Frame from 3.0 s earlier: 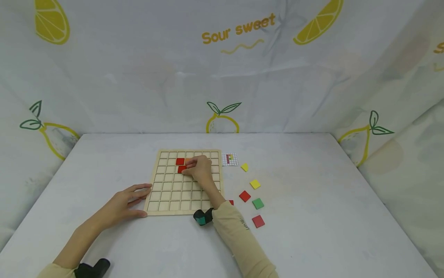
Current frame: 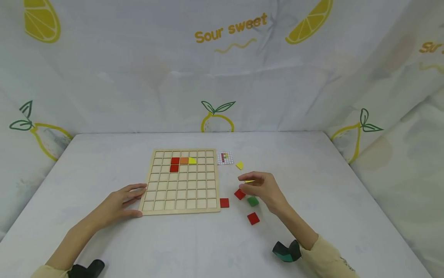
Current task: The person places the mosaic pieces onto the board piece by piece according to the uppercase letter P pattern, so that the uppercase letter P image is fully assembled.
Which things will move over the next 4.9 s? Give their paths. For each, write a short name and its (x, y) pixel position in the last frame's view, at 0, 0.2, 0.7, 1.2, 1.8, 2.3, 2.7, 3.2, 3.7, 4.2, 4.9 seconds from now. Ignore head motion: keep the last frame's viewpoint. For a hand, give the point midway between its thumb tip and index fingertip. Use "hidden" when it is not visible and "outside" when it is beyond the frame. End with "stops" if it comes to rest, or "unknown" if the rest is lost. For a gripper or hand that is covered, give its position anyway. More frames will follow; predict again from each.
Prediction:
red square tile: (253, 219) (253, 219) (253, 219) (253, 219) (250, 223) (251, 216) (247, 211) (239, 207) (231, 197) (219, 192) (197, 180)
right hand: (245, 183) (251, 189) (259, 207) (259, 217) (255, 224) (258, 218) (255, 212) (247, 207) (238, 198) (226, 192) (204, 180)

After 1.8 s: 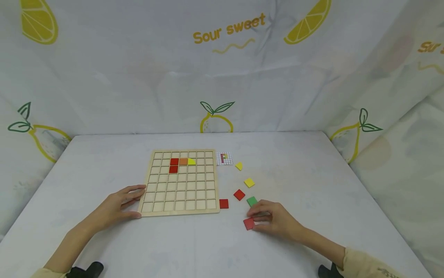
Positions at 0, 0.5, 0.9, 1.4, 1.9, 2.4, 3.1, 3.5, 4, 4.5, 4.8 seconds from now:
red square tile: (249, 224) (250, 217) (247, 212) (239, 208) (230, 198) (218, 193) (196, 180) (187, 177) (184, 176) (183, 176) (179, 178)
right hand: (254, 224) (258, 219) (255, 212) (246, 208) (237, 199) (225, 193) (203, 181) (193, 177) (190, 175) (189, 177) (186, 177)

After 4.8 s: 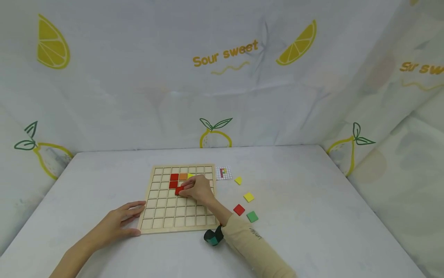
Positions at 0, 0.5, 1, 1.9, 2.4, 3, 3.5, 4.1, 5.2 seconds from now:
red square tile: (223, 218) (223, 218) (223, 218) (223, 218) (223, 218) (223, 218) (223, 218) (224, 224) (227, 236)
right hand: (185, 191) (182, 192) (182, 192) (181, 192) (211, 184) (236, 207) (233, 219) (224, 222) (233, 239)

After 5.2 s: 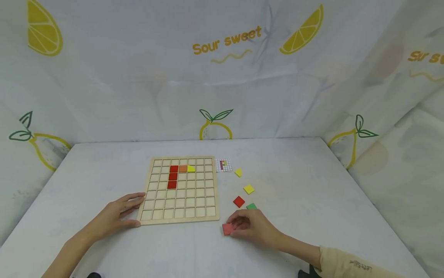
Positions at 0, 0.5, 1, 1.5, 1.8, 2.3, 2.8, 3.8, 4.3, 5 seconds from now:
red square tile: (228, 229) (233, 219) (231, 207) (222, 202) (216, 199) (203, 194) (188, 191) (176, 192) (173, 193) (171, 193)
right hand: (234, 232) (239, 220) (238, 208) (228, 203) (223, 199) (209, 194) (194, 191) (181, 193) stops

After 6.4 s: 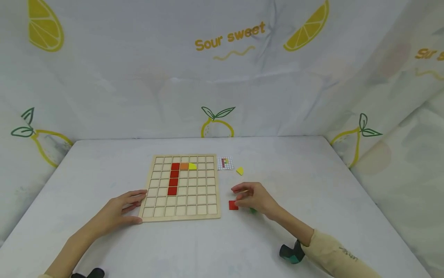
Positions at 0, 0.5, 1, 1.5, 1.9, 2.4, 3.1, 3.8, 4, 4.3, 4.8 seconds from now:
red square tile: (233, 205) (233, 205) (233, 200) (230, 200) (222, 203) (208, 205) (191, 204) (178, 200) (177, 199) (172, 199) (171, 200)
right hand: (238, 198) (240, 206) (240, 200) (238, 199) (230, 203) (216, 205) (198, 204) (184, 202) (183, 202) (180, 202) (179, 201)

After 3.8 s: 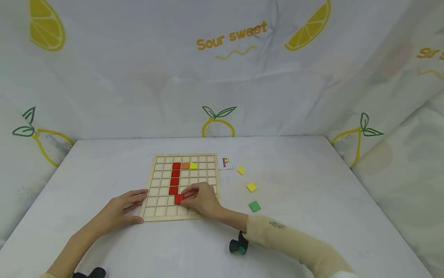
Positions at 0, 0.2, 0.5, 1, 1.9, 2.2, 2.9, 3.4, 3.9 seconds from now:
green square tile: (255, 206) (255, 206) (255, 206) (255, 206) (255, 206) (255, 206) (255, 206) (254, 199) (253, 191)
right hand: (186, 201) (184, 201) (181, 202) (180, 201) (221, 188) (244, 188) (262, 205) (261, 201) (261, 192)

